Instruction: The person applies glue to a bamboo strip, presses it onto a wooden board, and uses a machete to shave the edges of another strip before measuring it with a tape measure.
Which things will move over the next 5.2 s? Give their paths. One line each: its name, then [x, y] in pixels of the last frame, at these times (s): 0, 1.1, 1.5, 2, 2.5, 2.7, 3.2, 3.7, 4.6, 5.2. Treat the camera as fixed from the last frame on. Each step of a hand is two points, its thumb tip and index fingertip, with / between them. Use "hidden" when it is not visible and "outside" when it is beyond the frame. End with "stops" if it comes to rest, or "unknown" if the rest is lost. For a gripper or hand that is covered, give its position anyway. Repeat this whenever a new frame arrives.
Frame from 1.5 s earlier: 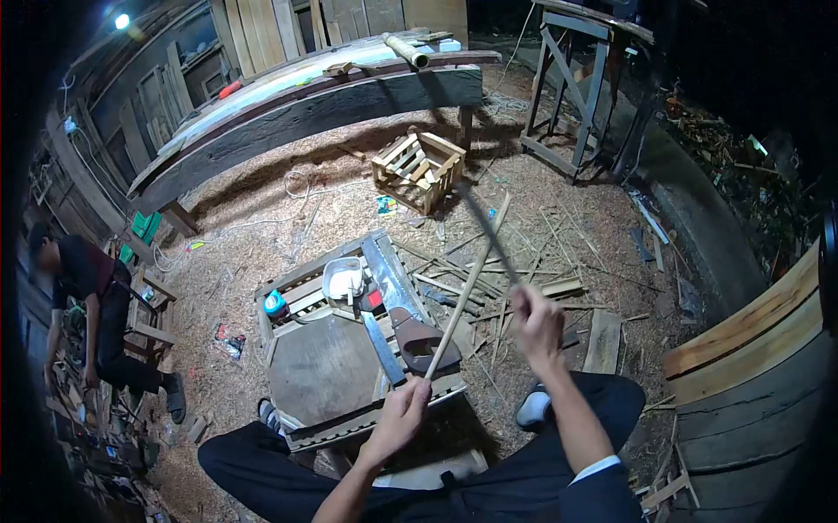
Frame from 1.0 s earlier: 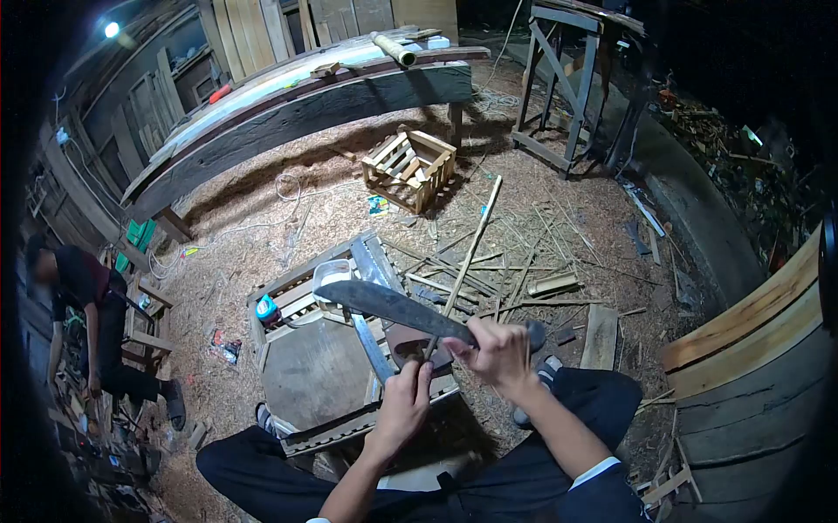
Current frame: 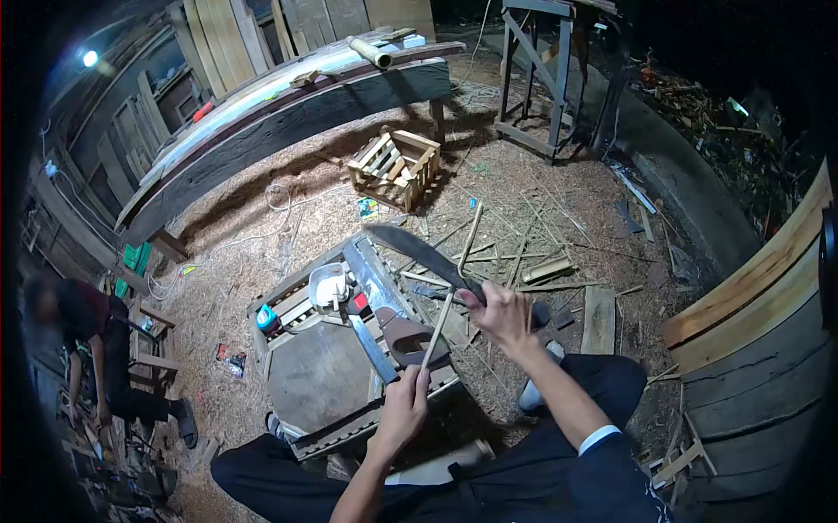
machete with dark handle: [449, 272] [459, 279] [471, 269] [449, 278] [451, 280] [432, 298] [466, 263] [420, 318] [440, 310] [451, 272]
long thin bamboo strip: [450, 295] [446, 309] [443, 306] [441, 286] [439, 301] [430, 302] [454, 306] [443, 278] [454, 291] [443, 302]
left hand: [425, 370]/[425, 376] [419, 386]/[417, 389] [420, 387]/[419, 391] [417, 375]/[419, 389] [416, 381]/[422, 398] [408, 379]/[410, 396] [422, 381]/[423, 397] [417, 360]/[414, 362] [421, 372]/[419, 376] [413, 383]/[410, 385]
right hand: [459, 292]/[483, 299] [461, 295]/[489, 301] [473, 283]/[494, 295] [461, 294]/[486, 302] [463, 296]/[487, 313] [445, 314]/[473, 321] [474, 275]/[496, 291] [434, 331]/[462, 325] [446, 325]/[471, 327] [451, 297]/[481, 304]

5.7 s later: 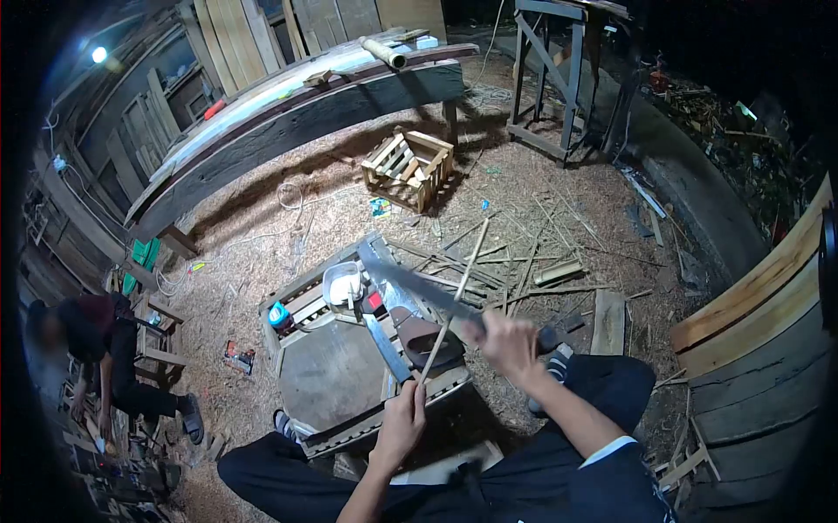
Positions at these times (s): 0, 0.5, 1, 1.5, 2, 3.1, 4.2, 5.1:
machete with dark handle: [453, 306] [444, 308] [424, 335] [427, 329] [463, 282] [472, 273] [431, 293] [416, 294]
long thin bamboo strip: [454, 306] [445, 293] [441, 271] [443, 281] [455, 308] [410, 283] [354, 271] [355, 321]
left hand: [423, 384]/[421, 387] [417, 379]/[418, 389] [426, 356]/[429, 367] [426, 363]/[424, 369] [421, 372]/[416, 375] [394, 378]/[396, 383] [336, 355]/[335, 336] [326, 387]/[327, 371]
right hand: [462, 320]/[488, 328] [457, 323]/[480, 324] [443, 350]/[469, 347] [443, 338]/[471, 338] [472, 300]/[488, 310] [481, 291]/[495, 304] [431, 335]/[430, 300] [409, 340]/[402, 311]

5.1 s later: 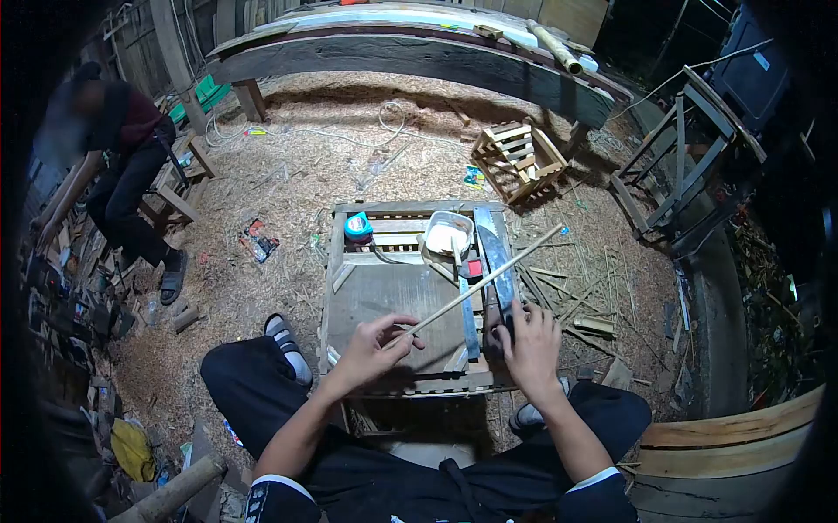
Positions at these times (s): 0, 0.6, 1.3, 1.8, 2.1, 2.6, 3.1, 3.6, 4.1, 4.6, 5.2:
long thin bamboo strip: [479, 285] [480, 310] [468, 299] [464, 298] [452, 289] [451, 292] [441, 287] [442, 293] [440, 308] [463, 306] [482, 298]
left hand: [409, 336]/[415, 319] [395, 315]/[397, 302] [383, 313]/[381, 298] [372, 304]/[368, 292] [352, 296]/[349, 285] [360, 303]/[359, 291] [351, 293]/[352, 284] [348, 298]/[349, 287] [345, 296]/[349, 280] [364, 309]/[363, 296] [406, 323]/[396, 320]
right hand: [507, 326]/[517, 297] [453, 315]/[449, 305] [434, 309]/[440, 295] [421, 303]/[427, 295] [406, 295]/[414, 287] [408, 301]/[413, 290] [424, 298]/[401, 281] [423, 304]/[400, 286] [426, 314]/[400, 292] [421, 316]/[415, 297] [433, 320]/[433, 305]

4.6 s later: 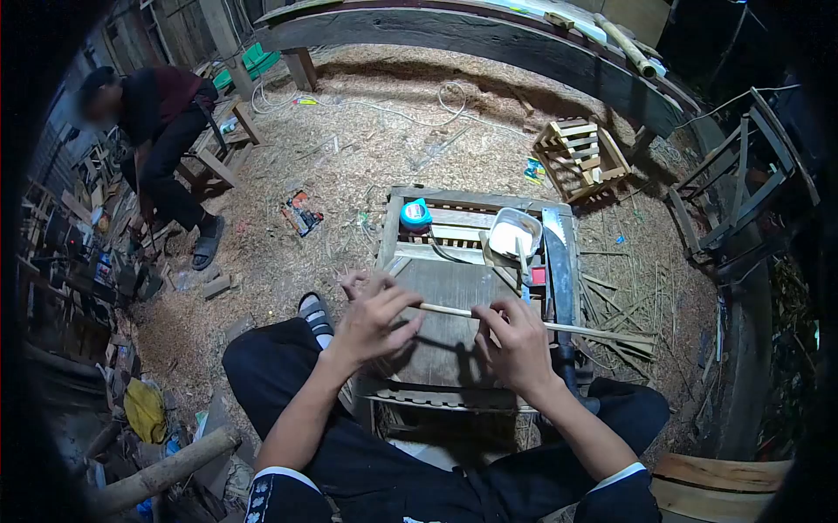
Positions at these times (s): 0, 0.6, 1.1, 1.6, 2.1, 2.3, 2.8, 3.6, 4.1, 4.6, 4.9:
long thin bamboo strip: [529, 324] [550, 318] [550, 316] [553, 308] [554, 301] [556, 301] [557, 311] [547, 307] [551, 324] [517, 349] [502, 351]
left hand: [418, 314]/[419, 299] [463, 335]/[452, 330] [472, 340]/[461, 335] [476, 337]/[468, 331] [481, 335]/[474, 330] [480, 333]/[469, 328] [480, 339]/[469, 334] [480, 342]/[471, 338] [475, 343]/[466, 337] [445, 312]/[444, 285] [429, 291]/[421, 255]
right hand: [480, 329]/[478, 308] [494, 335]/[498, 320] [489, 345]/[498, 325] [495, 338]/[503, 329] [500, 329]/[509, 325] [510, 327]/[518, 319] [503, 340]/[508, 325] [495, 339]/[507, 333] [505, 340]/[511, 327] [482, 334]/[478, 316] [473, 324]/[470, 308]

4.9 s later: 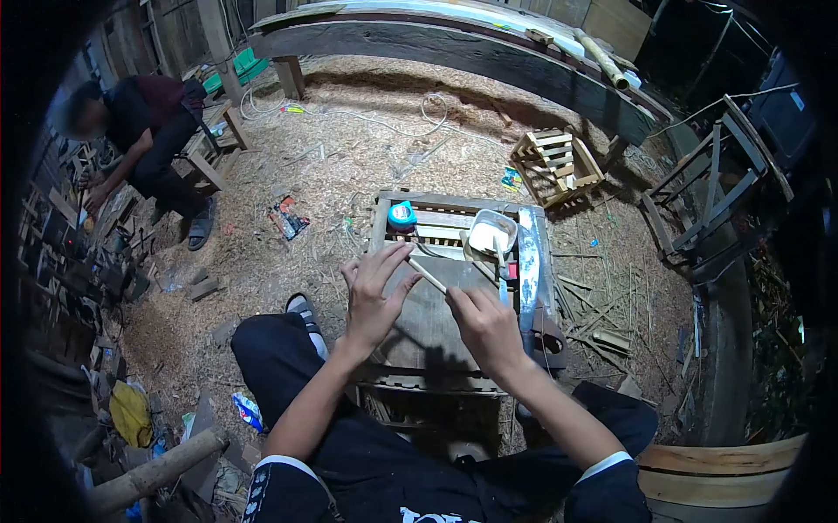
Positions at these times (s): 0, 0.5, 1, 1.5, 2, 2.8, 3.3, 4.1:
long thin bamboo strip: [484, 329] [452, 381] [431, 385] [431, 381] [431, 379] [430, 387] [432, 398] [433, 400]
left hand: [417, 278]/[411, 245] [425, 308]/[423, 288] [427, 325]/[427, 304] [430, 353]/[433, 309] [431, 359]/[433, 310] [427, 365]/[430, 313] [430, 361]/[434, 292] [435, 363]/[435, 301]
right hand: [458, 306]/[454, 291] [435, 324]/[440, 315] [435, 327]/[438, 324] [444, 347]/[440, 330] [444, 357]/[439, 338] [445, 362]/[439, 346] [444, 351]/[443, 335] [441, 330]/[441, 300]

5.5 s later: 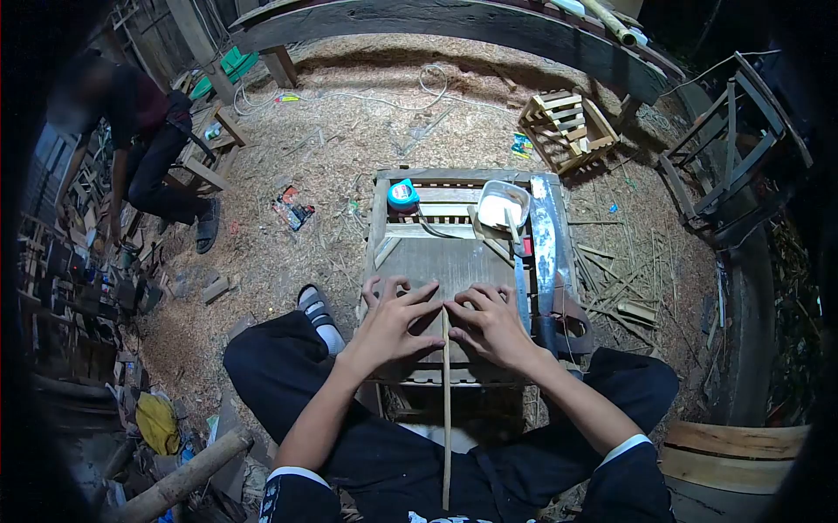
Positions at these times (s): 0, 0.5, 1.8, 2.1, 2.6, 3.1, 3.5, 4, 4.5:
left hand: [439, 343]/[442, 299] [438, 346]/[441, 299] [438, 341]/[441, 296] [438, 341]/[442, 295] [438, 341]/[442, 295] [438, 339]/[441, 296] [438, 339]/[444, 295] [437, 340]/[441, 296] [455, 342]/[455, 321]

